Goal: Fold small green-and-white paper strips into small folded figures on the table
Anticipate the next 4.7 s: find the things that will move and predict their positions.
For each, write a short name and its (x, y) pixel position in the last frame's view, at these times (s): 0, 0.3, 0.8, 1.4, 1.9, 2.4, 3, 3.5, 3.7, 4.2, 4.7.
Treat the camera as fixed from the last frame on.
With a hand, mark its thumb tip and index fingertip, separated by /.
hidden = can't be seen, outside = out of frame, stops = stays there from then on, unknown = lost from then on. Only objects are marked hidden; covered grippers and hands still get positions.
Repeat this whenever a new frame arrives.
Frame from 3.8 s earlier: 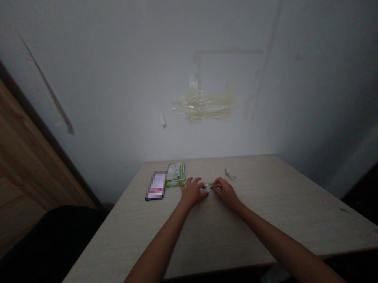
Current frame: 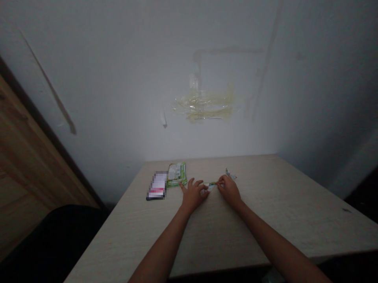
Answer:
right hand: (219, 183)/(219, 183) (217, 186)/(219, 183) (215, 189)/(217, 186) (214, 183)/(215, 180) (214, 179)/(216, 178) (213, 181)/(215, 179) (214, 186)/(216, 183) (215, 190)/(217, 186) stops

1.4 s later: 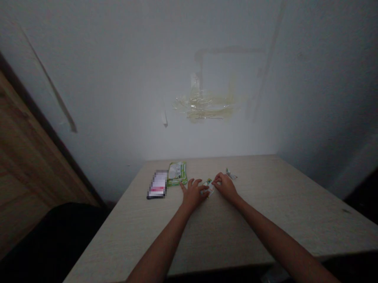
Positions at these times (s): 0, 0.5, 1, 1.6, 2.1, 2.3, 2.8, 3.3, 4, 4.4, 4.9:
right hand: (214, 183)/(216, 180) (214, 179)/(216, 177) (213, 181)/(216, 178) (214, 186)/(216, 182) (215, 190)/(217, 186) (215, 189)/(217, 186) (215, 190)/(217, 187) (215, 189)/(218, 186) (214, 182)/(215, 180) stops

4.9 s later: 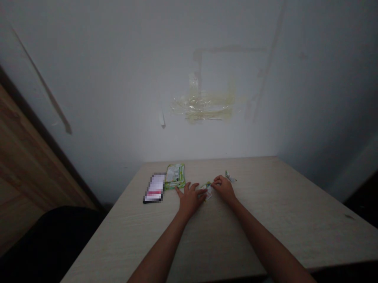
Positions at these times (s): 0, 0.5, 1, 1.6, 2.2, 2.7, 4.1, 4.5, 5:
right hand: (213, 184)/(215, 182) (213, 191)/(214, 188) (212, 195)/(215, 192) (213, 193)/(215, 191) (213, 183)/(214, 182) (213, 192)/(209, 191) (210, 194)/(210, 191) (211, 194)/(210, 190) (209, 195)/(208, 194)

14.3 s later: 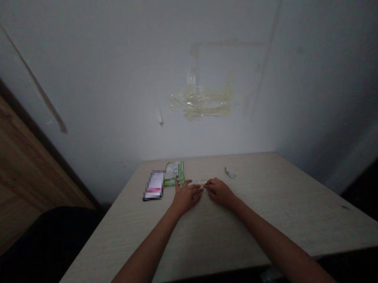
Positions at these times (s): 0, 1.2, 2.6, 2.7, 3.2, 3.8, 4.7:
left hand: (201, 195)/(205, 190) (195, 188)/(196, 184) (198, 189)/(196, 188) (199, 189)/(196, 188) (194, 187)/(194, 186) (193, 187)/(194, 187) (197, 188)/(196, 186)

